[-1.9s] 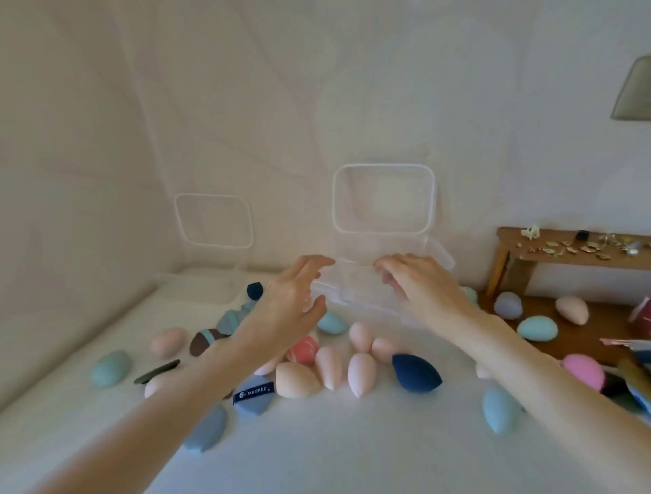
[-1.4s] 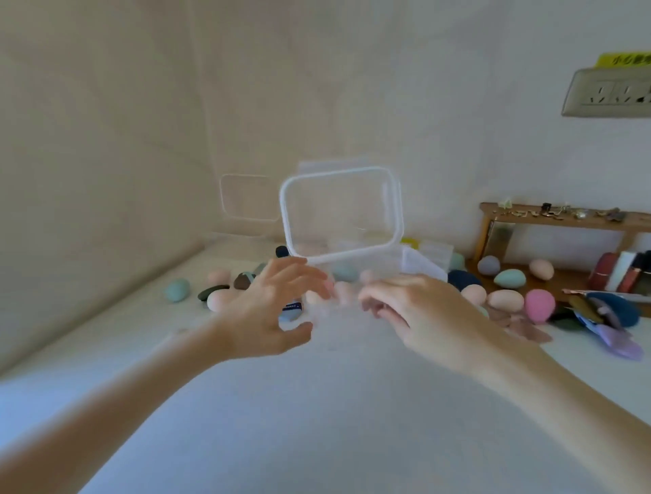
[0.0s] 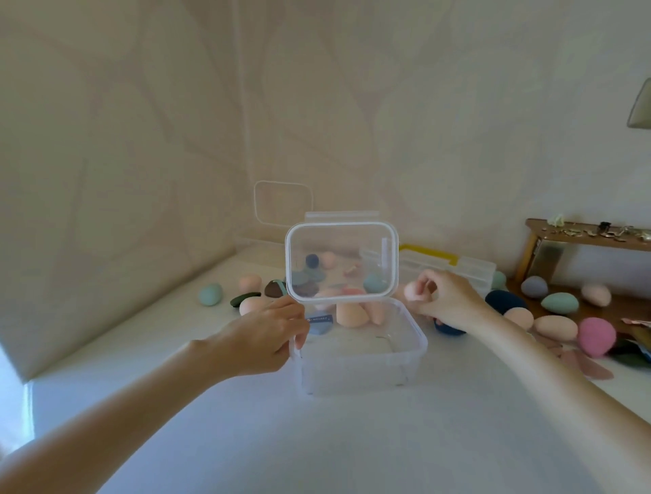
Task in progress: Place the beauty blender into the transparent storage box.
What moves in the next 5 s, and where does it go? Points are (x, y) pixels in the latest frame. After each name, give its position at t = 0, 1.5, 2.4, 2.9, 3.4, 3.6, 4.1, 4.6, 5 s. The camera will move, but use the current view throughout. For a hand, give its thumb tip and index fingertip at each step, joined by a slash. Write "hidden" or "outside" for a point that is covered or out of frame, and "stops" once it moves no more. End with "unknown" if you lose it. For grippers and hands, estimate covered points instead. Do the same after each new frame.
transparent storage box with hinged lid: (354, 331) (319, 336) stops
pale pink teardrop sponge: (415, 291) (298, 336) (292, 337) hidden hidden hidden hidden hidden hidden
pink slanted makeup sponge: (376, 311) (376, 311) (338, 314) (318, 336) (317, 329) (310, 331) (303, 333) stops
beige-orange makeup sponge: (351, 315) (351, 315) (351, 315) (351, 315) (351, 315) (351, 315) (396, 249) (327, 329) (322, 325)
left hand: (281, 335)/(294, 348) (299, 324)/(314, 309) (291, 327)/(306, 310) (310, 335)/(314, 305) (317, 331)/(324, 299) (311, 330)/(317, 300) (300, 337)/(307, 308) (302, 337)/(307, 308) (313, 334)/(321, 296)
right hand: (407, 302)/(416, 296) (398, 260)/(389, 261) (328, 291)/(330, 314) (299, 318)/(315, 336) (410, 266)/(400, 267) (376, 311)/(363, 306) (389, 250)/(395, 233) (327, 326)/(324, 308) (325, 315)/(322, 319)

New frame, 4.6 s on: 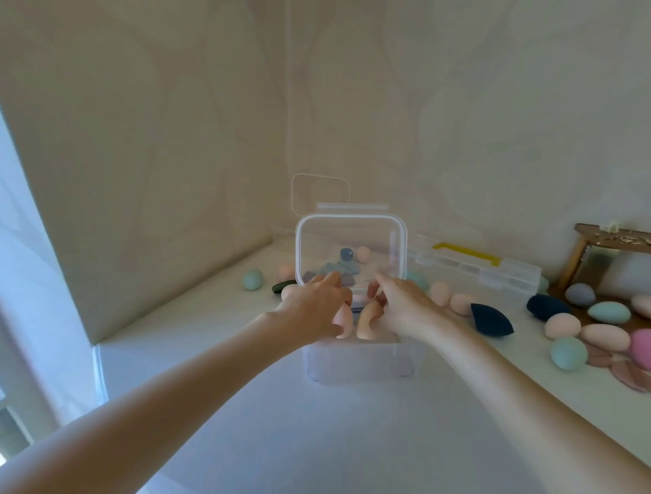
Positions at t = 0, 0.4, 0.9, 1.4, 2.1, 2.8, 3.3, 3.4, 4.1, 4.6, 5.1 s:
transparent storage box with hinged lid: (358, 326) (358, 326) (358, 326) (358, 326) (358, 326) (353, 319) (354, 318) (354, 317) (347, 317) stops
pink slanted makeup sponge: (344, 322) (343, 318) (341, 316) (344, 314) (343, 316) hidden hidden hidden (344, 340) stops
light pink egg sponge: (439, 294) (439, 294) (438, 293) (437, 292) (382, 313) (384, 305) (382, 301) (383, 300) hidden hidden hidden
mint green makeup sponge: (415, 282) (415, 282) (415, 282) (415, 282) hidden hidden (412, 277) (411, 277) (338, 304) (335, 304) (317, 326)
left hand: (345, 326)/(349, 298) (356, 323)/(364, 287) (349, 318)/(373, 290) (349, 312)/(372, 290) (348, 314)/(365, 290) (369, 316)/(391, 305) (369, 319)/(379, 297) (369, 319)/(382, 299) (303, 294)/(318, 293) (318, 302)/(315, 305) (321, 294)/(326, 287)
right hand: (372, 316)/(368, 299) (369, 306)/(366, 310) (401, 271)/(396, 278) (445, 302)/(433, 293) (389, 303)/(386, 300) (391, 301)/(384, 305) (407, 295)/(408, 294) (412, 290)/(406, 286) (337, 306)/(327, 295) (336, 300)/(326, 302) (322, 332)/(319, 317)

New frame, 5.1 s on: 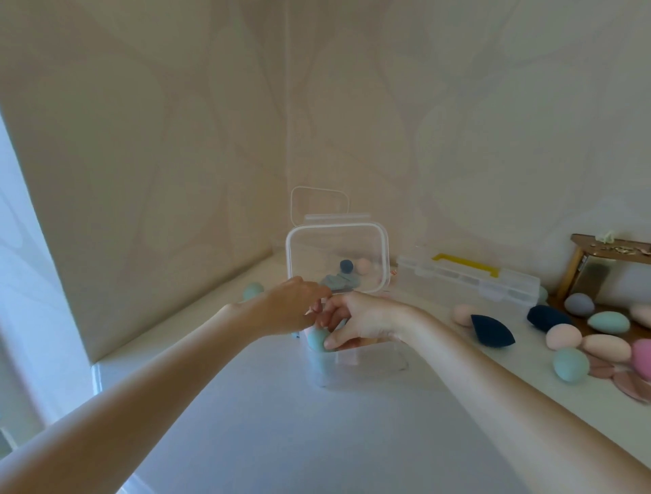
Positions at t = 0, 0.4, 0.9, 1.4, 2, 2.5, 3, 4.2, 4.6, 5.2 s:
transparent storage box with hinged lid: (350, 330) (347, 329) (350, 329) (393, 333) (407, 329) (398, 321) stops
pale pink teardrop sponge: (316, 330) (316, 326) (316, 321) (358, 325) hidden hidden hidden hidden hidden hidden
pink slanted makeup sponge: (348, 353) (348, 353) (337, 324) (377, 331) (385, 327) (386, 328) hidden hidden hidden hidden
beige-orange makeup sponge: hidden hidden (408, 335) (408, 335) (408, 335) (408, 335) hidden (408, 314) (408, 315) hidden
blush pink egg sponge: (463, 315) (463, 315) (463, 315) (463, 315) (463, 315) (463, 315) (463, 315) (463, 315) (466, 316) (410, 322)
mint green makeup sponge: (319, 341) (307, 346) (318, 343) (361, 344) (372, 341) (371, 342) (371, 340) hidden hidden hidden
navy teardrop sponge: (491, 331) (491, 331) (491, 331) (491, 331) (491, 331) (464, 279) (393, 331) (391, 326) stops
left hand: (322, 308)/(327, 301) (329, 341)/(328, 325) (322, 343)/(313, 329) (371, 342)/(370, 318) (376, 342)/(396, 313) (376, 343)/(394, 310) (378, 344)/(392, 314) (399, 335)/(408, 313) (398, 334)/(407, 311) (397, 330)/(399, 325)
right hand: (324, 347)/(321, 331) (325, 343)/(318, 341) (337, 317)/(337, 315) (375, 316)/(373, 308) (473, 273)/(452, 279) (459, 276)/(469, 260) (396, 329)/(391, 323) (474, 272)/(452, 276) (476, 314)/(477, 307) (414, 321)/(407, 311)

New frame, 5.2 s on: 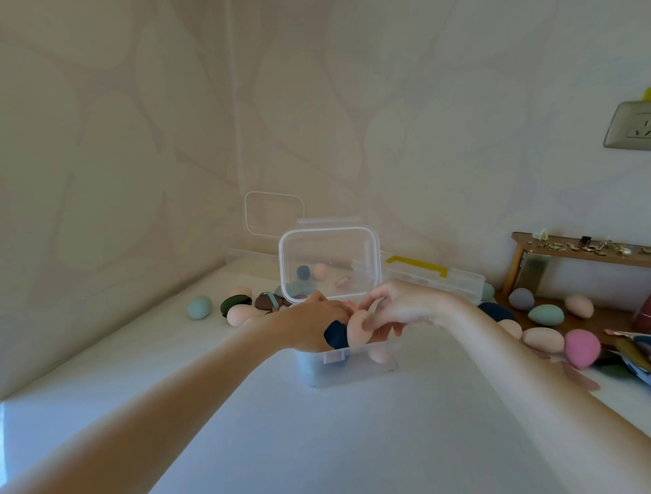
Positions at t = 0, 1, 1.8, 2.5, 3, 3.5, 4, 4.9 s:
blush pink egg sponge: (359, 329) (361, 344) stops
navy teardrop sponge: (337, 335) (343, 331) (343, 332) (342, 331) (336, 331) (328, 347) stops
pale pink egg sponge: (242, 315) (242, 315) (242, 315) (242, 315) (242, 315) (242, 315) (286, 316) (384, 319)
left hand: (347, 337)/(350, 332) (363, 330)/(360, 316) (357, 328)/(359, 315) (357, 327)/(355, 312) (350, 328)/(344, 307) (226, 285)/(240, 289) (184, 301)/(203, 299) (366, 323)/(375, 329)
right hand: (361, 328)/(355, 318) (379, 345)/(362, 323) (370, 318)/(372, 326) (368, 318)/(364, 329) (389, 308)/(364, 314) (262, 306)/(237, 316) (227, 321)/(219, 302) (396, 319)/(373, 319)

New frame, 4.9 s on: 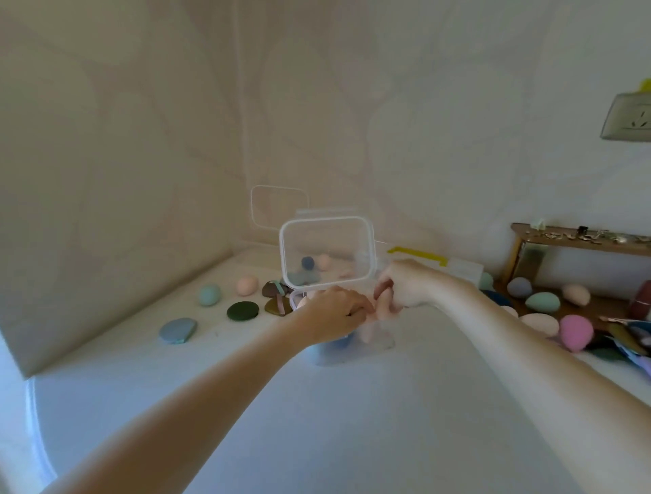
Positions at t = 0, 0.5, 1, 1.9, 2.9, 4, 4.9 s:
pale pink egg sponge: (384, 304) (380, 325) stops
mint green egg sponge: (209, 294) (209, 294) (240, 282) (308, 254) (318, 345) stops
peach egg sponge: (246, 285) (246, 285) (246, 285) (246, 285) (246, 285) (245, 256) (343, 316)
left hand: (367, 306)/(375, 313) (357, 303)/(356, 311) (218, 264)/(230, 256) (310, 273)/(301, 257) (312, 295)/(305, 295) (241, 265)/(250, 267) (325, 316)/(327, 319)
right hand: (396, 303)/(374, 304) (365, 312)/(365, 308) (255, 269)/(244, 281) (301, 269)/(304, 249) (317, 347)/(341, 344) (286, 262)/(296, 270) (342, 312)/(330, 317)

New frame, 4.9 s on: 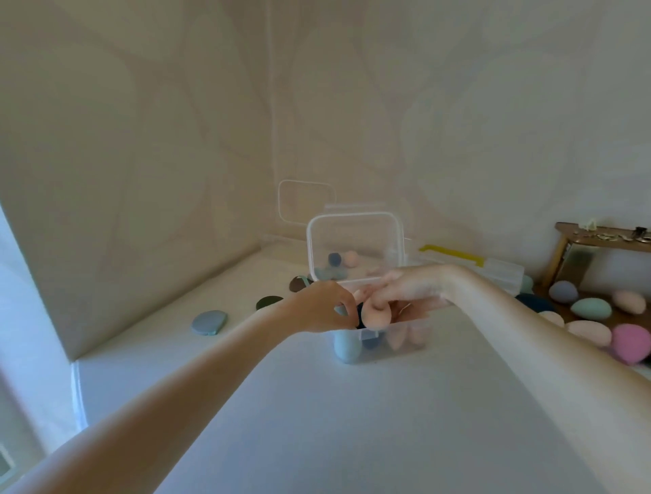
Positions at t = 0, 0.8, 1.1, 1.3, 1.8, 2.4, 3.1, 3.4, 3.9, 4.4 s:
navy teardrop sponge: (362, 316) (362, 316) (362, 316) (362, 316) (362, 316) hidden hidden hidden (372, 310) (378, 314)
peach egg sponge: (375, 315) (372, 341) stops
light teal makeup sponge: (550, 347) (550, 347) (550, 347) (557, 358) (422, 279) (396, 323) (395, 336) stops
left hand: (358, 314)/(358, 317) (356, 313)/(359, 317) (408, 290)/(412, 294) (422, 299)/(432, 305) (388, 302)/(395, 311) (384, 305)/(381, 311) (377, 311)/(372, 322) (374, 313)/(370, 323) (378, 309)/(387, 292) (383, 322)/(383, 321)
right hand: (375, 311)/(361, 315) (368, 333)/(372, 327) (471, 279)/(470, 284) (540, 342)/(541, 328) (419, 295)/(401, 267) (397, 330)/(387, 326) (390, 330)/(386, 325) (393, 334)/(387, 327) (389, 306)/(392, 306) (398, 317)/(404, 317)

